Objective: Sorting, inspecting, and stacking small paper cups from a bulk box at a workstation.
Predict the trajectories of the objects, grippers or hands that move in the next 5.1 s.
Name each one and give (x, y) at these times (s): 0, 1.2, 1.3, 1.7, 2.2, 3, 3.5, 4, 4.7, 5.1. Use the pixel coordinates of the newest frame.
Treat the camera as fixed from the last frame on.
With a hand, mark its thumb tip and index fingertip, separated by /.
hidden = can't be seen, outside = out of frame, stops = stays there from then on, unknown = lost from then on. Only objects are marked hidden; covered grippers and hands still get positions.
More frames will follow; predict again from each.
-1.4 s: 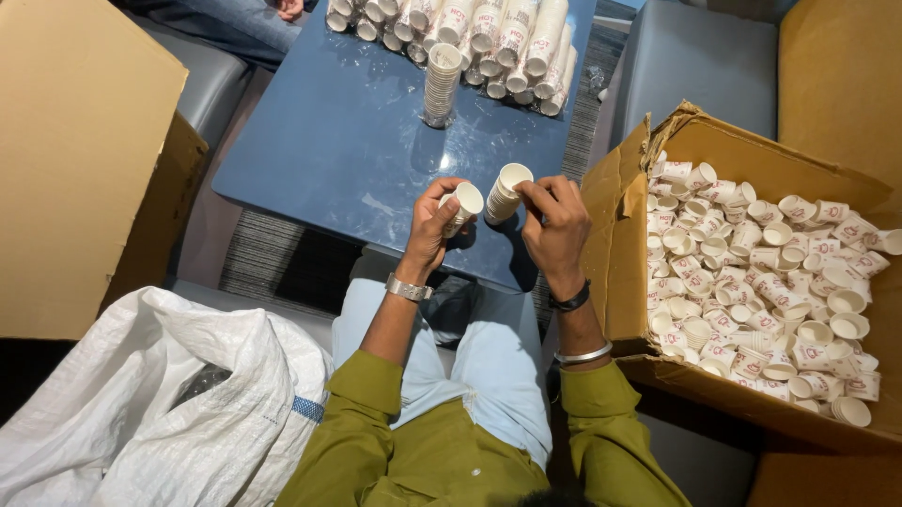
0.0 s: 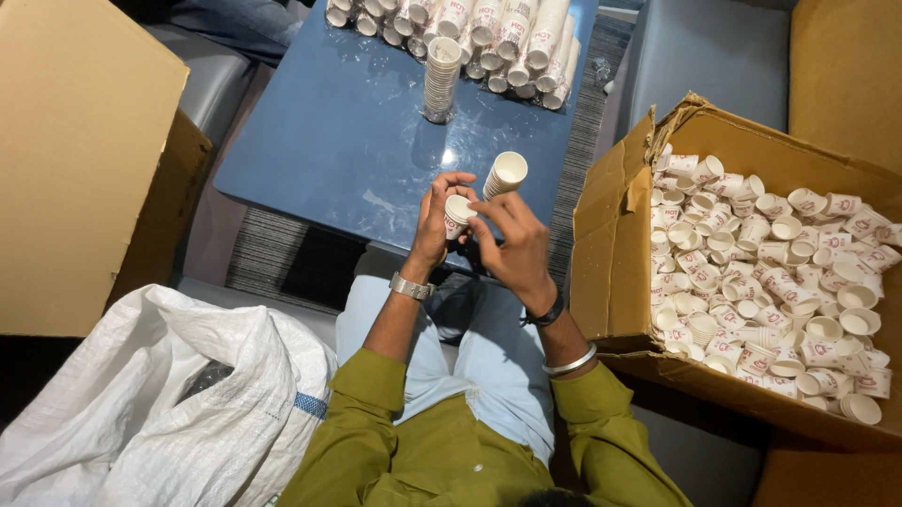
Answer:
short stack of paper cups: (458, 214) (459, 213) (459, 213) (463, 212) (457, 216) (456, 217) (526, 150) hidden hidden hidden
printed paper cup: hidden hidden hidden (466, 206) (529, 148) hidden hidden hidden hidden hidden
left hand: (434, 183)/(470, 178) (447, 186)/(469, 180) (446, 186)/(469, 180) (444, 186)/(470, 182) (442, 182)/(469, 184) (439, 184)/(468, 183) (416, 179)/(465, 183) (424, 178)/(471, 187) (447, 172)/(481, 183) (447, 171)/(480, 184)
right hand: (475, 215)/(475, 203) (518, 187)/(515, 173) (493, 203)/(495, 190) (470, 224)/(470, 213) (542, 169)/(537, 152) (466, 228)/(465, 217) (537, 166)/(538, 155) (534, 195)/(529, 167) (700, 290)/(714, 263) (696, 304)/(696, 276)

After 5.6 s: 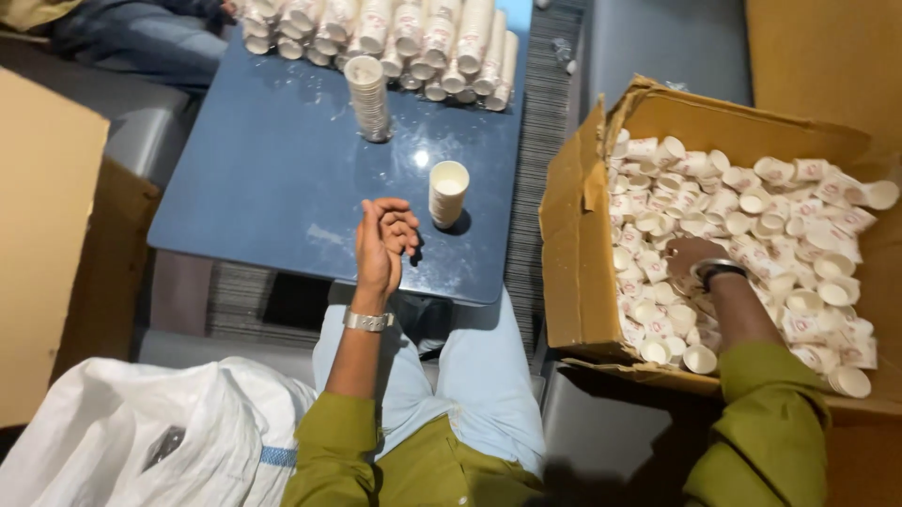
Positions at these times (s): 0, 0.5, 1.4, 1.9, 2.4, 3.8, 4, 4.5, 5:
tall stack of paper cups: (447, 194) (447, 194) (447, 194) (447, 194) (447, 194) (465, 225) (457, 216) (451, 215) (452, 222)
printed paper cup: hidden hidden (716, 233) (687, 175) (449, 152) hidden hidden hidden hidden
left hand: (360, 204)/(400, 206) (360, 205)/(400, 207) (361, 207)/(402, 209) (366, 204)/(406, 208) (367, 204)/(401, 203) (438, 231)/(426, 199) (417, 224)/(406, 200) (135, 461)/(125, 475) (204, 441)/(185, 446)
right hand: (671, 265)/(666, 253) (687, 257)/(680, 241) (711, 226)/(720, 220) (708, 158)/(692, 163) (443, 135)/(440, 136) (468, 242)/(427, 222) (465, 239)/(424, 214) (458, 240)/(421, 215) (464, 248)/(422, 224)

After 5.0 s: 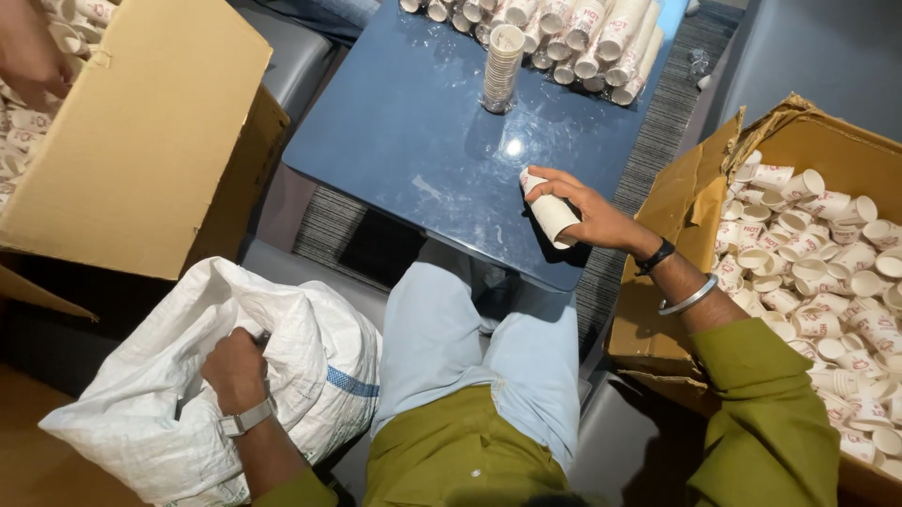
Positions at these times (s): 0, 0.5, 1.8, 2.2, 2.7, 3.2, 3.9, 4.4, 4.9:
tall stack of paper cups: (550, 210) (552, 209) (666, 158) (706, 146) (548, 324) (561, 296) (570, 284) (569, 282) (564, 277)
clear plastic sleeve: hidden hidden (504, 187) (492, 189) (530, 209) (526, 192) (566, 181) (524, 183) (517, 186)
left hand: (263, 337)/(247, 335) (243, 344)/(243, 344) (522, 250)/(530, 231) (503, 246)/(486, 219) (520, 256)/(518, 244) (514, 252)/(522, 242) (529, 263)/(533, 252) (529, 261)/(528, 256) (528, 260)/(526, 257)
right hand: (561, 239)/(529, 203) (561, 238)/(530, 203) (666, 183)/(657, 137) (717, 159)/(709, 118) (608, 377)/(539, 314) (585, 327)/(561, 280) (577, 309)/(575, 266) (599, 317)/(582, 264) (595, 313)/(577, 263)

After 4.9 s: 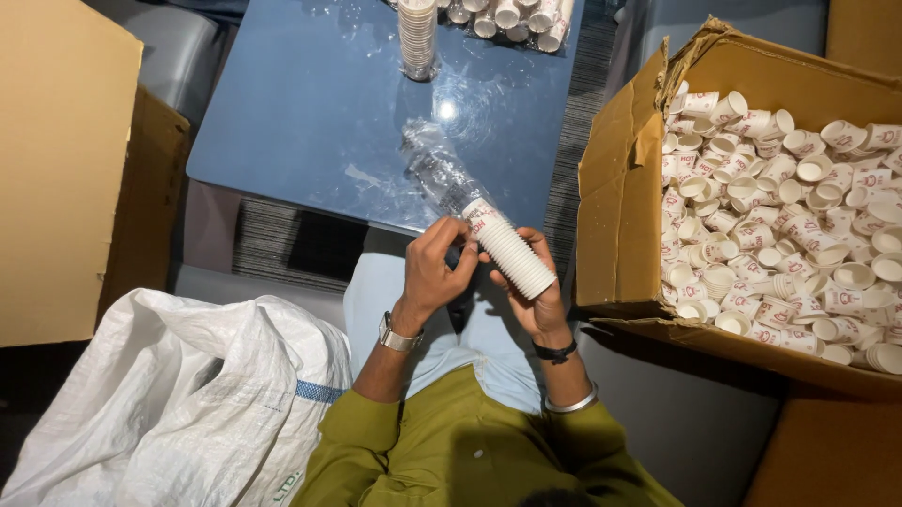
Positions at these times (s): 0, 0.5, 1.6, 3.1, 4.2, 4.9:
tall stack of paper cups: (509, 249) (499, 256) (494, 240) (497, 230) (484, 229) (491, 218)
clear plastic sleeve: (441, 166) (460, 165) (488, 203) (507, 238) (499, 239) (491, 218)
left hand: (470, 241)/(466, 237) (474, 257)/(473, 248) (493, 272)/(490, 266) (483, 261)/(445, 206) (515, 260)/(525, 216) (507, 237)/(498, 217)
right hand: (546, 279)/(521, 231) (492, 280)/(492, 236) (494, 259)/(521, 224) (528, 251)/(528, 223) (521, 252)/(525, 242) (494, 242)/(504, 220)

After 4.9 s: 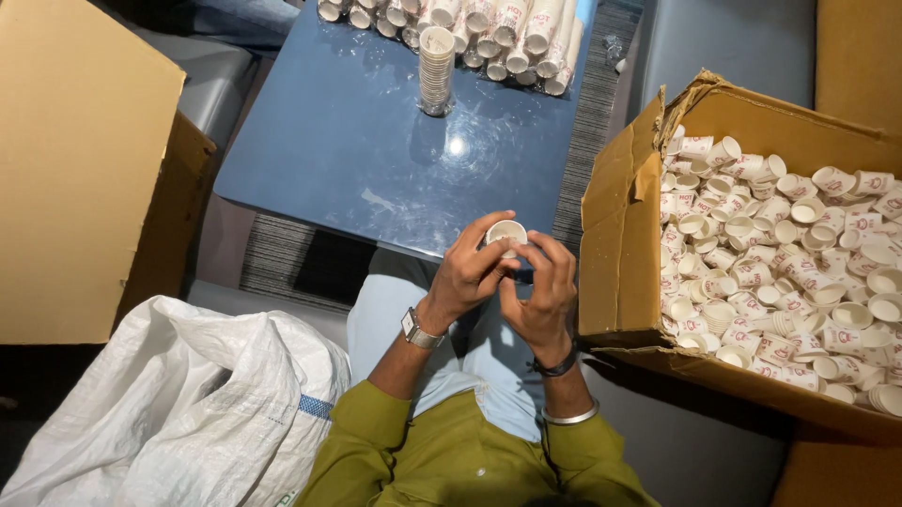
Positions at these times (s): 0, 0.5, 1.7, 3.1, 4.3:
tall stack of paper cups: (505, 242) (470, 210) (504, 214) hidden hidden
clear plastic sleeve: (505, 242) (470, 210) (504, 214) hidden hidden
left hand: (520, 261)/(512, 242) (510, 254)/(508, 226) (489, 244)/(487, 202) (578, 19)/(549, 6) (441, 199)/(438, 202)
right hand: (506, 265)/(518, 244) (496, 258)/(498, 237) (495, 217)/(512, 204) (502, 225)/(506, 228) (488, 243)/(490, 235)

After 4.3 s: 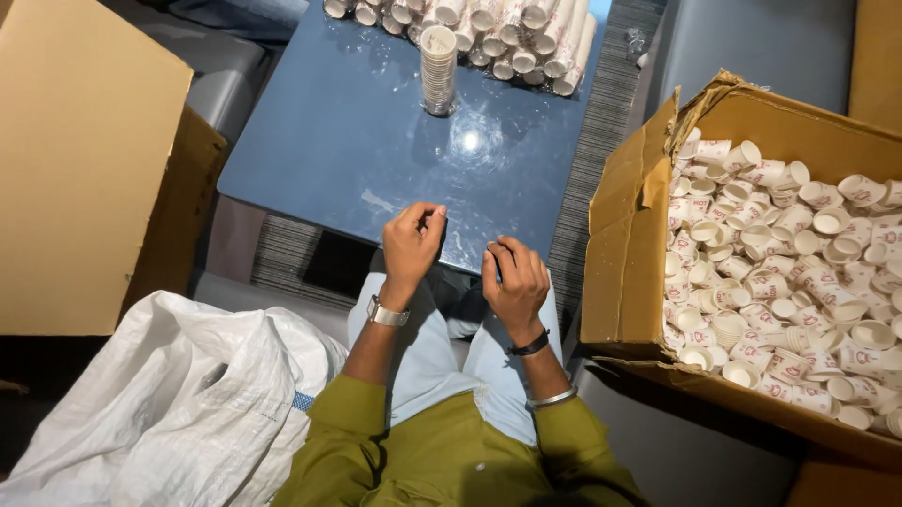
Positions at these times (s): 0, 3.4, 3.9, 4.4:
right hand: (489, 253)/(492, 245) (685, 307)/(687, 303) (678, 300)/(678, 292) (678, 299)/(680, 289)

